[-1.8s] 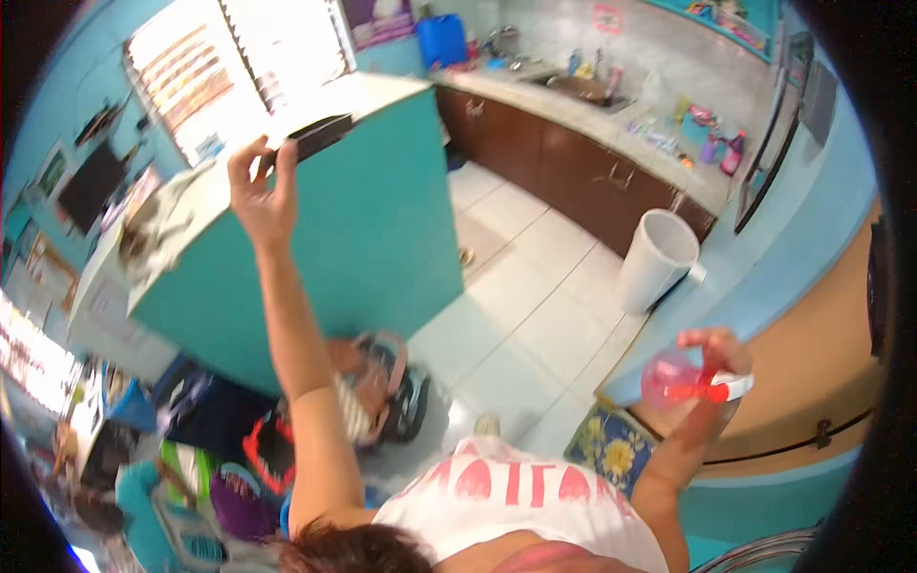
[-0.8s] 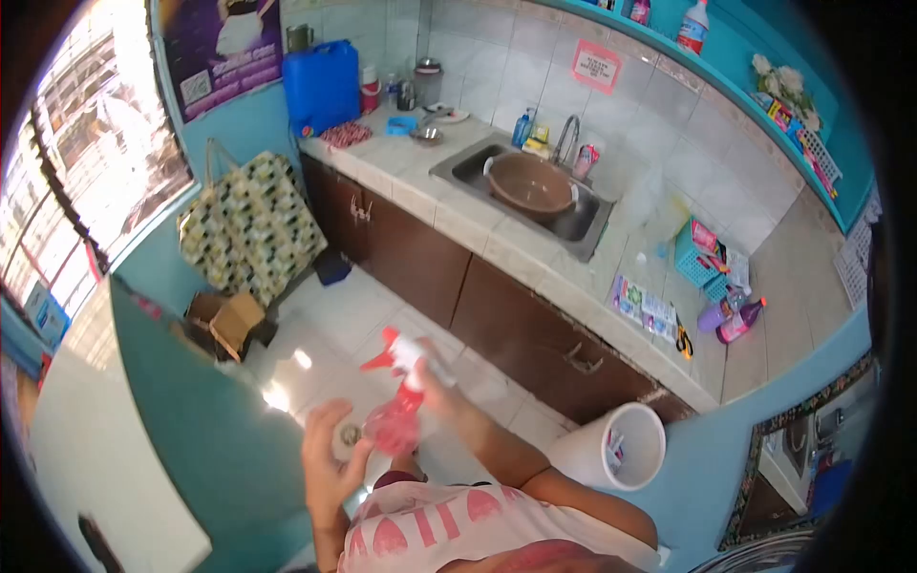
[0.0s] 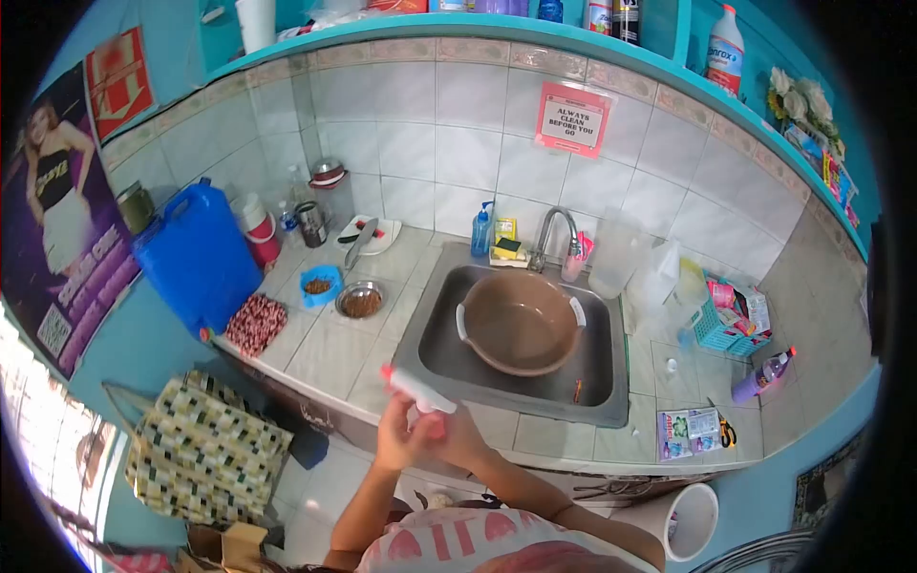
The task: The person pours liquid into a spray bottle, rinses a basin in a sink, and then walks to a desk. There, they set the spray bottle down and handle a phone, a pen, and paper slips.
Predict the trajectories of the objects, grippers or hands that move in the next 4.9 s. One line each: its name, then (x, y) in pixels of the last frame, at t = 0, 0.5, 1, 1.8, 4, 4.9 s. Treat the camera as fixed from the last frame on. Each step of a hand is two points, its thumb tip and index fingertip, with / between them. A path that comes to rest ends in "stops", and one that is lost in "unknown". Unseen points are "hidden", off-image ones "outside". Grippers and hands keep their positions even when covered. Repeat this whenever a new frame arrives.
pink spray bottle: (431, 428) (411, 371) (402, 375) (408, 387) stops
white and red spray trigger head: (418, 391) (392, 323) (304, 275) (331, 344) hidden (330, 347)
translucent bottle with blue label: hidden hidden hidden hidden outside (364, 238)
small white bottle cap: hidden hidden hidden hidden outside (414, 170)
left hand: (434, 414)/(424, 392) (403, 344)/(408, 326) (324, 287)/(318, 279) (324, 340)/(326, 330) outside (331, 295)/(366, 172)
right hand: (418, 435)/(424, 396) (396, 366)/(413, 345) (383, 369)/(404, 355) (402, 396)/(439, 373) (474, 406)/(495, 400) (433, 368)/(469, 332)

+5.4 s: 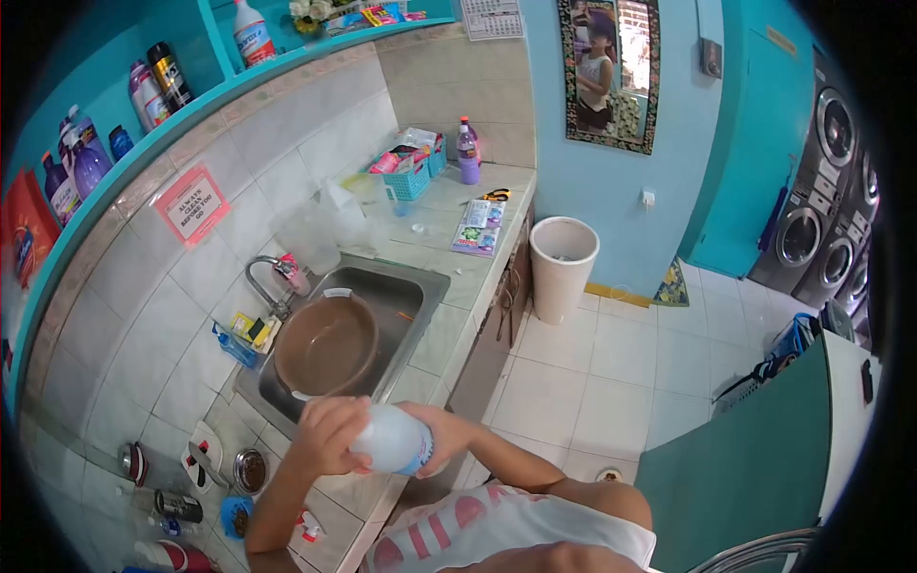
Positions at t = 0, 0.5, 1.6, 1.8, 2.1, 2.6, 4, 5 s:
translucent bottle with blue label: (391, 440) (386, 416) (377, 425) (398, 413) (371, 412) (367, 428) (361, 430) (359, 428)
small white bottle cap: hidden hidden (326, 424) (279, 447) (231, 522) (240, 561) outside outside
left hand: (380, 465)/(354, 407) (362, 393)/(349, 399) (337, 434)/(323, 409) (287, 453)/(272, 436) (234, 524)/(226, 515) (233, 563)/(228, 555) outside/(237, 572) outside/(237, 571)
right hand: (424, 476)/(383, 413) (403, 452)/(389, 390) (411, 457)/(385, 397) (415, 443)/(397, 386) (398, 432)/(369, 389) (400, 432)/(358, 404) (396, 430)/(349, 407) (395, 424)/(344, 405)

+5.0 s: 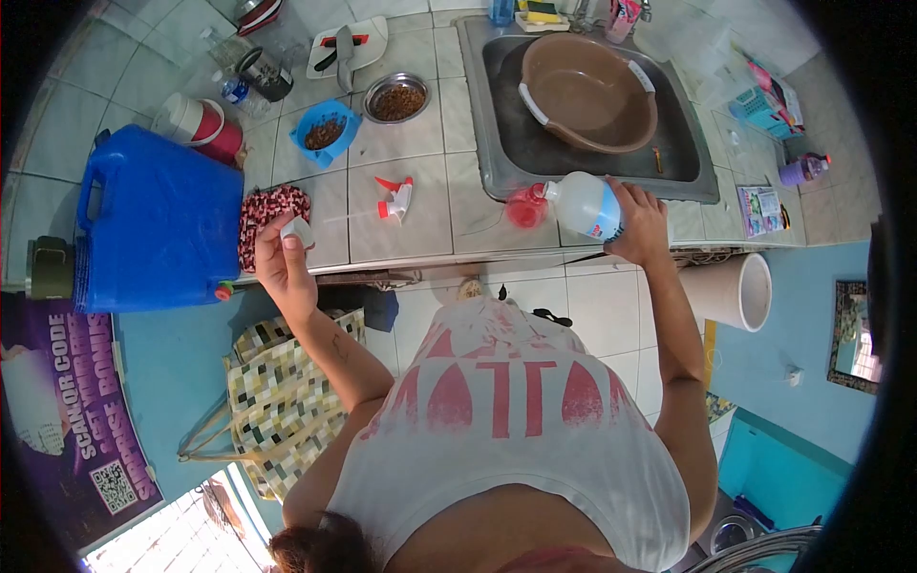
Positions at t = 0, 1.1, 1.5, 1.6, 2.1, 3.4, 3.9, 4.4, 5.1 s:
translucent bottle with blue label: (590, 206) (591, 202) (591, 201) (592, 202) (597, 199) (605, 195) stops
right hand: (617, 246)/(612, 178) (619, 238)/(609, 172) (621, 237)/(607, 170) (622, 236)/(608, 169) (624, 231)/(605, 166) (628, 227)/(603, 161) (628, 225)/(601, 159) (628, 224)/(600, 158) (632, 219)/(600, 155)

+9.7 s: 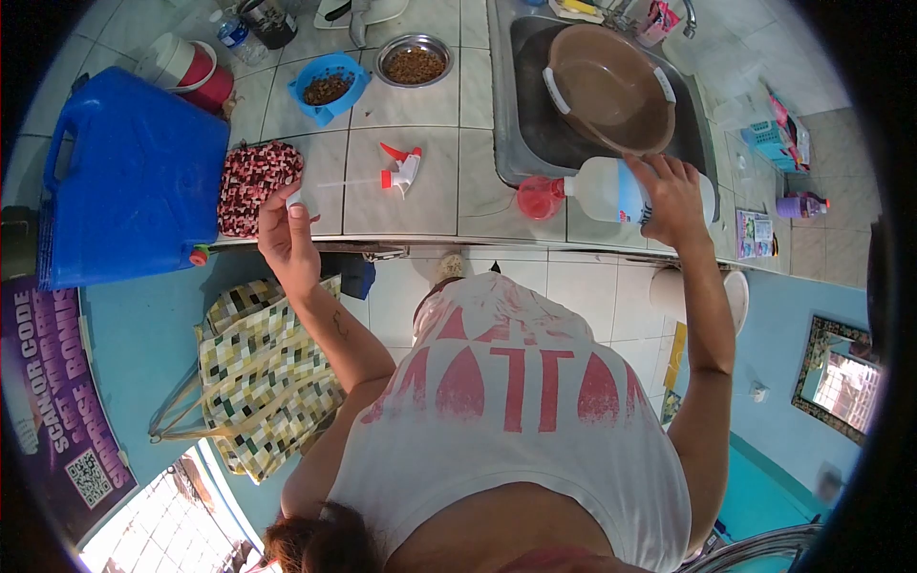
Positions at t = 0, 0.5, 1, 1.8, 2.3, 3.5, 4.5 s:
translucent bottle with blue label: (636, 192) (636, 193) (636, 193) (612, 203) (605, 208) (674, 197) (800, 188)
small white bottle cap: (301, 202) (300, 201) (300, 198) (305, 194) (331, 182) (665, 164) hidden
left hand: (294, 203)/(289, 185) (293, 202)/(290, 184) (294, 198)/(291, 181) (299, 196)/(294, 179) (334, 184)/(324, 161) (658, 177)/(669, 157) (796, 180)/(822, 198)
right hand: (655, 220)/(629, 155) (657, 222)/(631, 156) (657, 223)/(631, 157) (636, 246)/(631, 174) (613, 251)/(620, 183) (649, 234)/(699, 178) (786, 255)/(739, 122)

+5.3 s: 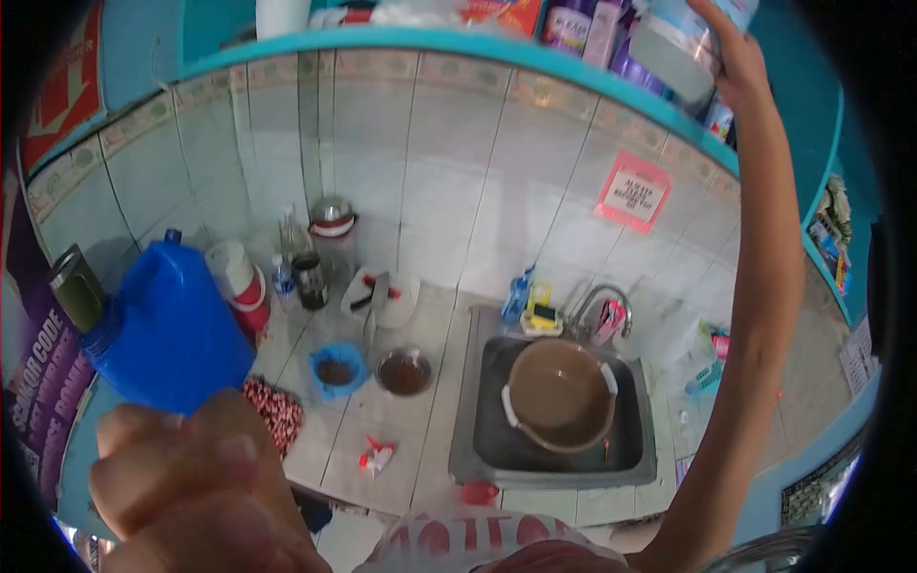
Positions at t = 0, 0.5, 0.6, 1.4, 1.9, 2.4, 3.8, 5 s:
pink spray bottle: (479, 494) (479, 494) (479, 494) (480, 490) (522, 500) outside hidden (486, 505)
white and red spray trigger head: (377, 456) (377, 456) (377, 456) (427, 422) (539, 462) outside hidden (486, 510)
left hand: (266, 554)/(251, 515) (360, 427)/(355, 412) (364, 443)/(360, 427) (421, 449)/(422, 423) (538, 489)/(537, 452) outside unknown
right hand: (695, 1)/(693, 1) (612, 90)/(620, 73) (643, 125)/(649, 104) (478, 495)/(495, 477) (520, 503)/(535, 498) outside unknown

